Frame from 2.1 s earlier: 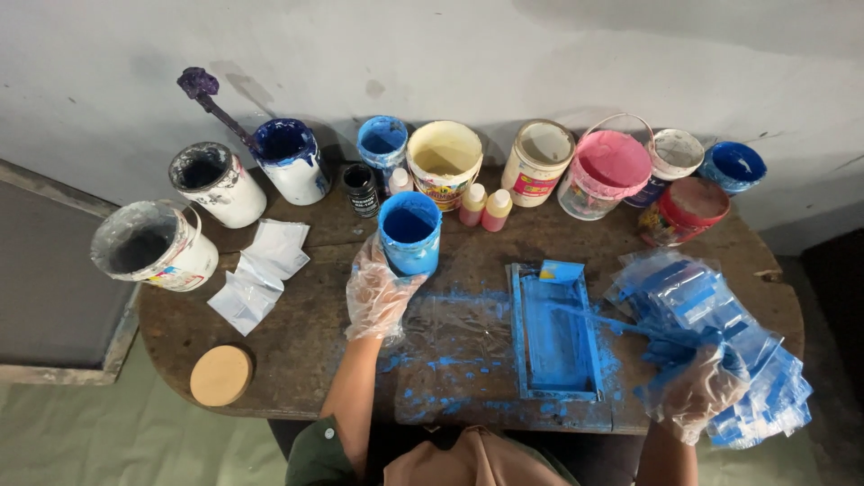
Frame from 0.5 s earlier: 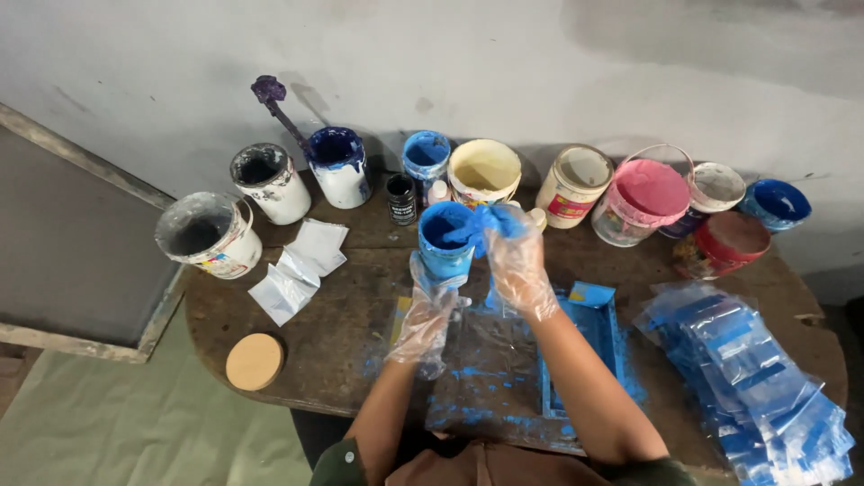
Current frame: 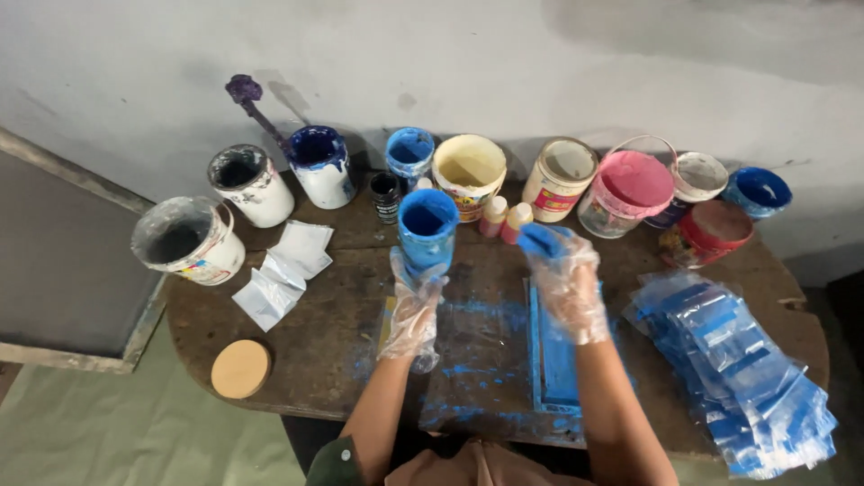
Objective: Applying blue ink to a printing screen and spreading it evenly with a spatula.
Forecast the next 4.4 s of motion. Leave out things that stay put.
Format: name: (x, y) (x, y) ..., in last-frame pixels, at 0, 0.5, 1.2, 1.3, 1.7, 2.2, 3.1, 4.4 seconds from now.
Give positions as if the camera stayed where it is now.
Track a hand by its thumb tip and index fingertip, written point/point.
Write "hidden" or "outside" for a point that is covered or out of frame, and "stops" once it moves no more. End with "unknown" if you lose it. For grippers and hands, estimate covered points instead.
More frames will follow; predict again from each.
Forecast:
blue spatula with yellow corner: (583, 283) (586, 282) (576, 315) (578, 322) (583, 351) (586, 382) (618, 336) (586, 328)
left hand: (438, 282)/(419, 266) (532, 352)/(524, 295) (538, 393)/(538, 327) (538, 392)/(537, 329) (541, 392)/(531, 332) (484, 331)/(527, 320) (545, 393)/(533, 332) (419, 327)/(399, 278)
right hand: (518, 242)/(524, 222) (567, 289)/(584, 285) (566, 323)/(583, 330) (573, 328)/(590, 335) (616, 363)/(600, 358) (612, 393)/(599, 383) (613, 357)/(614, 376) (583, 424)/(567, 392)

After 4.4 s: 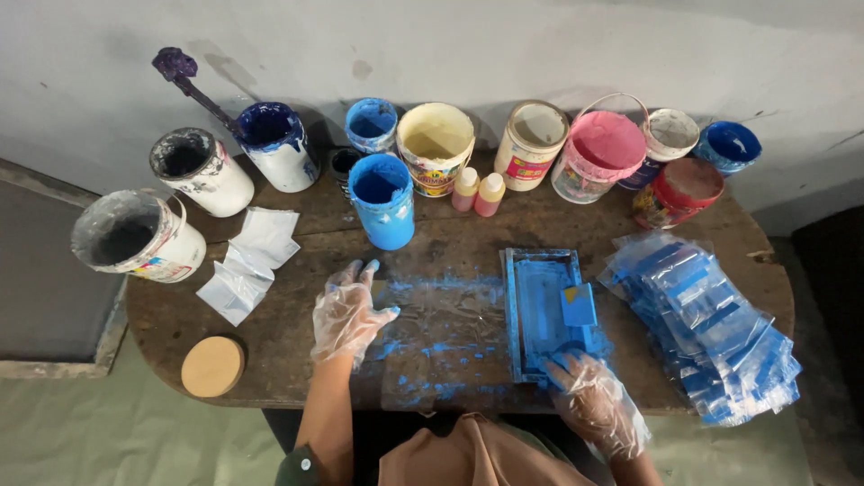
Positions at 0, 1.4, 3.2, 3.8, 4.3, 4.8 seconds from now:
small blue printing screen frame: (549, 316) (518, 316) (505, 316) stops
blue spatula with yellow corner: (578, 305) (578, 305) (540, 297) (523, 273) (514, 325) (531, 352)
left hand: (394, 311)/(370, 262) (396, 309)/(369, 260) (447, 323)/(443, 310) (439, 315)/(438, 301) (443, 315)/(449, 280) (448, 317)/(450, 279)
right hand: (563, 391)/(546, 361) (532, 394)/(514, 363) (531, 306)/(555, 292) (526, 287)/(524, 286) (530, 353)/(518, 327) (534, 360)/(517, 347)

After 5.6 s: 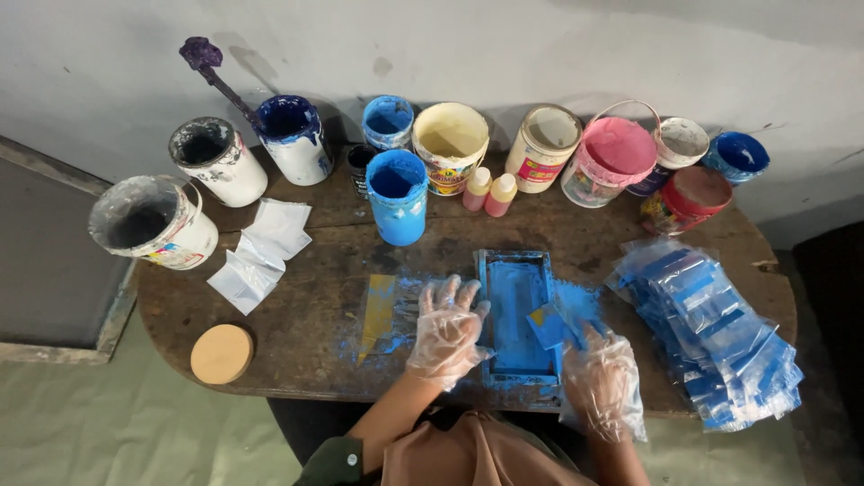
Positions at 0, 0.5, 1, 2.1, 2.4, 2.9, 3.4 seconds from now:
small blue printing screen frame: (518, 317) (518, 318) (538, 313) (483, 314) (484, 314) (479, 312) (476, 314)
blue spatula with yellow corner: (548, 324) (512, 325) stops
left hand: (466, 343)/(480, 308) (405, 310)/(409, 288) (405, 318)/(404, 295) (417, 317)/(419, 289) (432, 318)/(433, 291) (446, 326)/(447, 295) (448, 325)/(448, 295)
right hand: (567, 336)/(568, 319) (526, 394)/(513, 364) (554, 387)/(547, 370) (477, 400)/(470, 369) (478, 402)/(470, 369) (472, 393)/(468, 372) (509, 329)/(523, 301)

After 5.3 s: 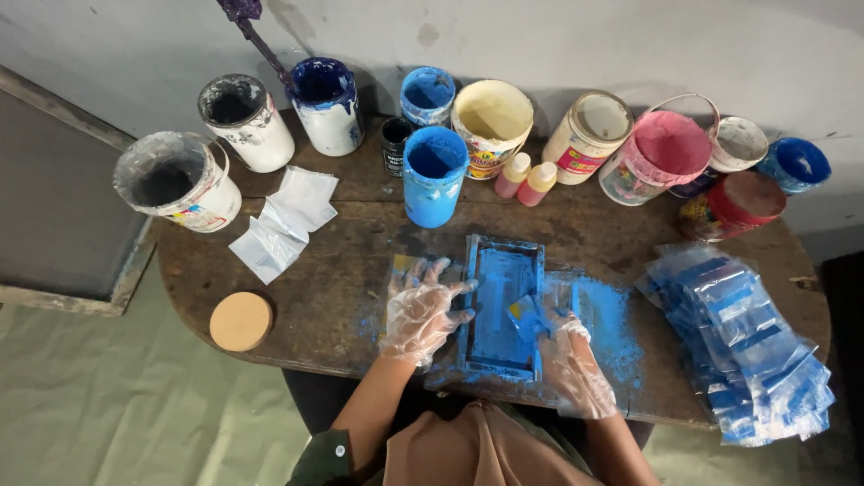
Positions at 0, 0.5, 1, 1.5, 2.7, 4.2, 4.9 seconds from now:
small blue printing screen frame: (502, 306) (502, 308) (502, 308) (502, 306) (507, 287) (466, 299) (470, 299)
blue spatula with yellow corner: (528, 317) (539, 317) (536, 315) (536, 315) (536, 315) (495, 307) (497, 273)
left hand: (444, 302)/(457, 276) (416, 286)/(442, 267) (470, 314)/(472, 284) (419, 296)/(423, 279) (406, 300)/(405, 279) (430, 311)/(433, 287) (434, 312)/(431, 293)
right hand: (545, 329)/(533, 316) (549, 330)/(543, 316) (515, 364)/(491, 341) (497, 383)/(490, 349) (516, 368)/(499, 343) (495, 322)/(518, 290) (500, 284)/(503, 281)

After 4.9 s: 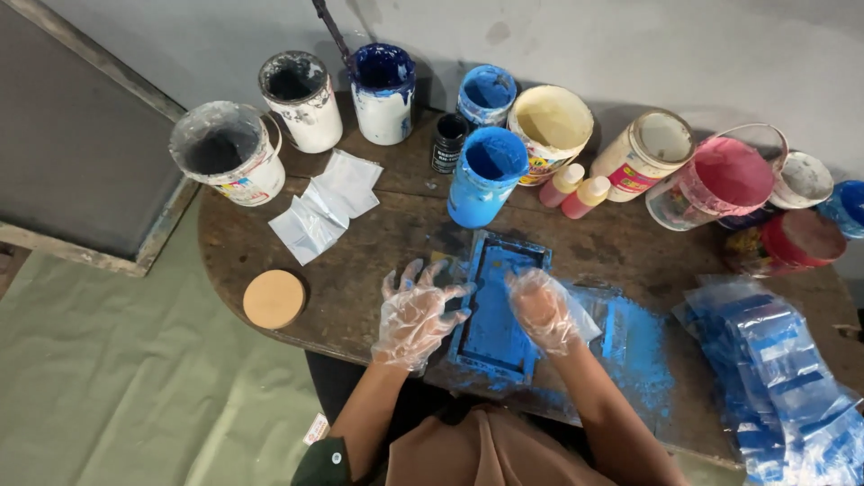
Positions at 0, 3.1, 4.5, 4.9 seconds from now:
small blue printing screen frame: (502, 306) (490, 298) (473, 300) (476, 299)
blue spatula with yellow corner: (520, 281) (524, 311) (501, 315) (507, 279)
left hand: (464, 315)/(462, 295) (418, 305)/(423, 290) (433, 313)/(436, 295) (434, 317)/(439, 301)
right hand: (519, 292)/(522, 289) (518, 357)/(496, 341) (499, 320)/(503, 316) (507, 291)/(517, 269)

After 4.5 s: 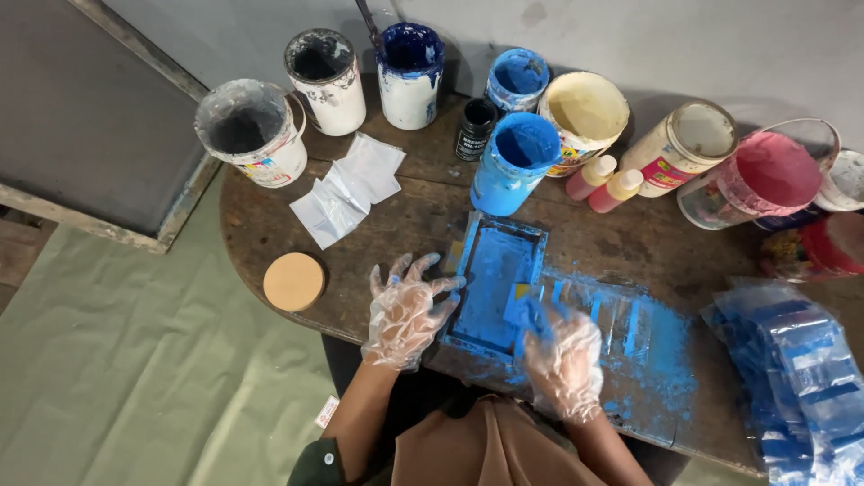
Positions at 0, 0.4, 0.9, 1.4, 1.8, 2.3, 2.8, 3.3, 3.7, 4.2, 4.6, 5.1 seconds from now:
small blue printing screen frame: (495, 288) (498, 286) (498, 285) (498, 285) (498, 283) (498, 282) (494, 286) (496, 290) (493, 291) (504, 301) (441, 278) (418, 282)
blue spatula with yellow corner: (522, 304) (530, 267) (511, 236) (503, 271) (494, 301) (484, 330) (509, 306) stops
left hand: (454, 298)/(457, 280) (455, 302)/(460, 287) (454, 300)/(463, 281) (455, 298)/(462, 282) (457, 297)/(464, 282) (456, 298)/(465, 270) (453, 298)/(459, 285) (462, 300)/(447, 282) (466, 289)/(449, 277) (474, 289)/(465, 285) (417, 277)/(408, 277) (375, 276)/(382, 276)
right hand: (520, 309)/(524, 305) (529, 280)/(540, 258) (506, 244)/(514, 239) (508, 280)/(521, 279) (517, 308)/(518, 302) (534, 337)/(516, 323) (555, 316)/(545, 316) (526, 329)/(541, 312) (650, 333)/(654, 312) (638, 344)/(640, 325) (646, 344)/(646, 322) (707, 333)/(709, 315)

